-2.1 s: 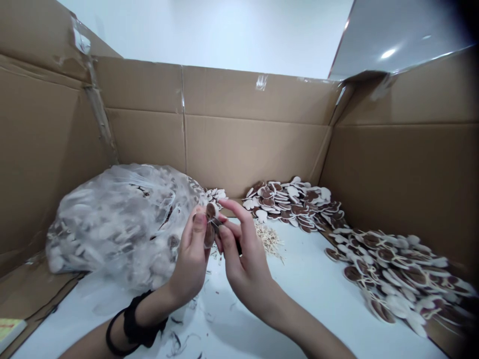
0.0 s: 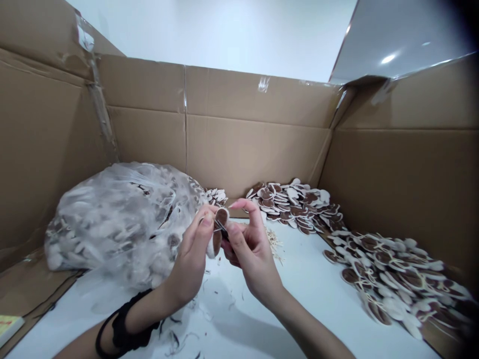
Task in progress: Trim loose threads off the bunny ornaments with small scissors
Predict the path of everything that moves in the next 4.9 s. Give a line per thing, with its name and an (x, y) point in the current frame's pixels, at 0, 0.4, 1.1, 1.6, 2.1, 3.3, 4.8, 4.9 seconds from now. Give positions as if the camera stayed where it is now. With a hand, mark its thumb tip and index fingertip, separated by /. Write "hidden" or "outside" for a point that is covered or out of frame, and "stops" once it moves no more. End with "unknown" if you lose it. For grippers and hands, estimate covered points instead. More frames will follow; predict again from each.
brown and white bunny ornament: (218, 231) (216, 232) (222, 230) (222, 223) (230, 223) (218, 236) (238, 231) (236, 230)
small black scissors: (225, 231) (240, 247) (254, 233) (250, 229) (257, 221) (243, 250) (268, 223) (268, 224)
left hand: (211, 212)/(226, 226) (207, 210)/(221, 232) (216, 215)/(221, 230) (212, 213)/(217, 234) (206, 211)/(210, 228) (204, 218)/(204, 235) (139, 217)/(137, 228) (156, 209)/(163, 222)
right hand: (230, 220)/(233, 215) (243, 220)/(232, 210) (229, 225)/(236, 231) (228, 219)/(238, 219) (238, 213)/(233, 217) (197, 266)/(233, 247) (247, 218)/(241, 222) (243, 219)/(240, 220)

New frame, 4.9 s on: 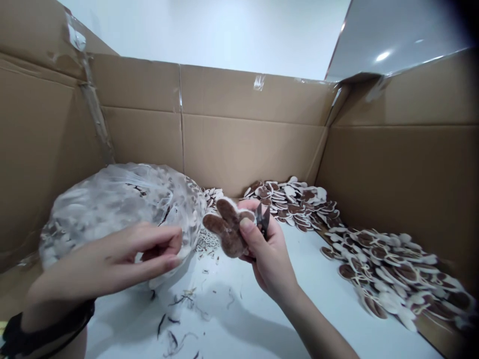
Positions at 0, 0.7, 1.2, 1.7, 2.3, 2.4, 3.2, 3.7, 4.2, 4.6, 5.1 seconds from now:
brown and white bunny ornament: (230, 229) (209, 240) (218, 237) (219, 224) (213, 227) (214, 226) (209, 225) (211, 223) (208, 214) (208, 212) (213, 219)
small black scissors: (262, 222) (235, 229) (243, 226) (243, 217) (236, 232) (236, 232) (233, 234) (233, 231) (244, 245) (229, 245) (251, 242)
small white label: hidden (225, 253) (233, 252) (231, 240) (219, 244) (220, 244) (220, 241) (221, 236) (215, 228) (221, 231) (232, 236)
left hand: (147, 210)/(155, 223) (209, 230)/(197, 251) (208, 222)/(216, 227) (192, 236)/(184, 250) (206, 230)/(214, 235) (206, 230)/(218, 230) (216, 240)/(214, 243) (210, 253)/(215, 242) (215, 213)/(210, 229) (215, 215)/(206, 233) (215, 222)/(225, 233)
right hand: (237, 219)/(234, 219) (212, 227)/(224, 239) (223, 220)/(236, 231) (224, 211)/(238, 228) (220, 215)/(227, 225) (221, 215)/(226, 225) (217, 215)/(225, 226) (218, 212)/(224, 223) (202, 240)/(234, 236) (215, 227)/(224, 239) (223, 228)/(234, 250)

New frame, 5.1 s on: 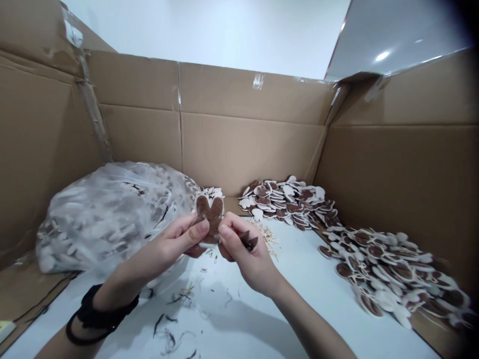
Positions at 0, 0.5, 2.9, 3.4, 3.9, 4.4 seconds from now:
brown and white bunny ornament: hidden hidden hidden hidden (198, 218) (202, 228)
small black scissors: (248, 241) (261, 234) outside (419, 266) (305, 252) (235, 243)
small white label: (229, 235) (243, 241) hidden hidden hidden hidden
cream string bow: hidden hidden hidden hidden (193, 214) (202, 227)
left hand: (212, 221)/(222, 231) (213, 226)/(200, 250) unknown
right hand: (220, 226)/(231, 249) (243, 223)/(250, 250) unknown

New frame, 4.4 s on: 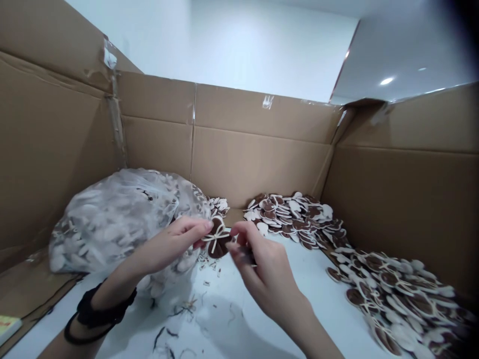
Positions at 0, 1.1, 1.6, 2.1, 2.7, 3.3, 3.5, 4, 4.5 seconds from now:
brown and white bunny ornament: (216, 237) (222, 245) (225, 235) (225, 234) (232, 246) (231, 244) (235, 258) (234, 303) (208, 249)
small black scissors: (247, 255) (238, 256) (240, 251) (239, 243) (251, 247) (259, 255) (266, 266) (282, 279) hidden
cream string bow: (216, 236) (224, 242) (228, 235) (230, 231) hidden hidden hidden (258, 299) (276, 312)
left hand: (215, 221)/(200, 247) (224, 231)/(213, 257) (229, 228)/(227, 247) (222, 225)/(214, 249) (230, 233)/(233, 254) (239, 251)/(224, 265) (231, 251)/(223, 282) (235, 266)/(249, 306) (223, 247)/(218, 258)
right hand: (228, 241)/(231, 241) (217, 243)/(227, 243) (228, 233)/(227, 231) (231, 229)/(228, 239) (229, 230)/(232, 251) (240, 233)/(249, 263) (242, 249)/(246, 283) (267, 274)/(260, 319) (281, 287)/(266, 321)

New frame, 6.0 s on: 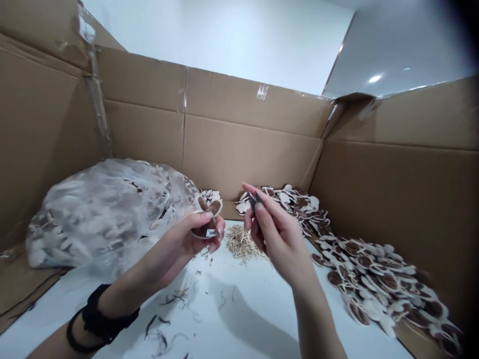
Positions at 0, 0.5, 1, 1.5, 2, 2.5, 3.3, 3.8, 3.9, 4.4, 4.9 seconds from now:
brown and white bunny ornament: (207, 217) (209, 221) (209, 220) (212, 227) (205, 225) (211, 227) (210, 226) (212, 240) (213, 242) (170, 206) (227, 225)
small black scissors: (255, 207) (225, 236) (226, 238) (232, 239) (221, 237) (227, 244) (226, 248) (246, 247) (236, 255) (257, 275) (253, 241)
left hand: (214, 215)/(219, 231) (211, 207)/(226, 216) (208, 211)/(219, 221) (208, 217)/(219, 224) (203, 214)/(207, 232) (206, 219)/(217, 233) (205, 218)/(216, 233) (208, 220)/(219, 237) (216, 223)/(220, 244) (159, 177)/(168, 194) (223, 229)/(217, 245)
right hand: (256, 205)/(242, 187) (222, 237)/(223, 243) (224, 237)/(222, 245) (226, 236)/(226, 241) (228, 224)/(231, 243) (223, 236)/(230, 222) (221, 245)/(230, 233) (211, 242)/(224, 246) (205, 252)/(219, 258) (212, 267)/(232, 268) (226, 227)/(239, 256)

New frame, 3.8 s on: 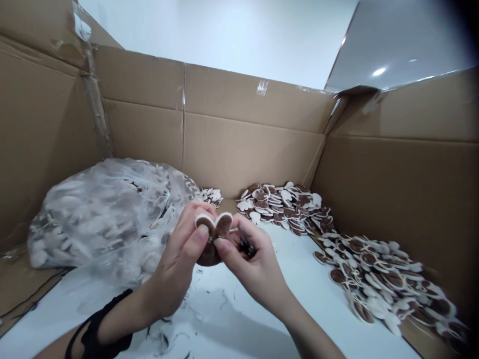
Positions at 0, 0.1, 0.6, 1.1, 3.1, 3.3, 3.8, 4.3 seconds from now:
brown and white bunny ornament: (211, 239) (212, 241) (166, 205) (225, 224) (230, 240) (229, 236) (227, 226) (221, 232)
small black scissors: (245, 246) (236, 255) (257, 276) (253, 240) (266, 252) (258, 250) (256, 239) (243, 257)
left hand: (206, 219)/(218, 236) (214, 221)/(218, 243) (154, 175)/(164, 193) (221, 228)/(216, 245) (205, 247)/(212, 241) (206, 238)/(223, 245) (212, 233)/(220, 226) (208, 238)/(211, 248)
right hand: (210, 241)/(223, 245) (203, 252)/(218, 258) (210, 268)/(231, 269) (225, 226)/(239, 255) (231, 233)/(230, 246) (231, 232)/(235, 248) (227, 230)/(230, 240) (220, 248)/(214, 240)

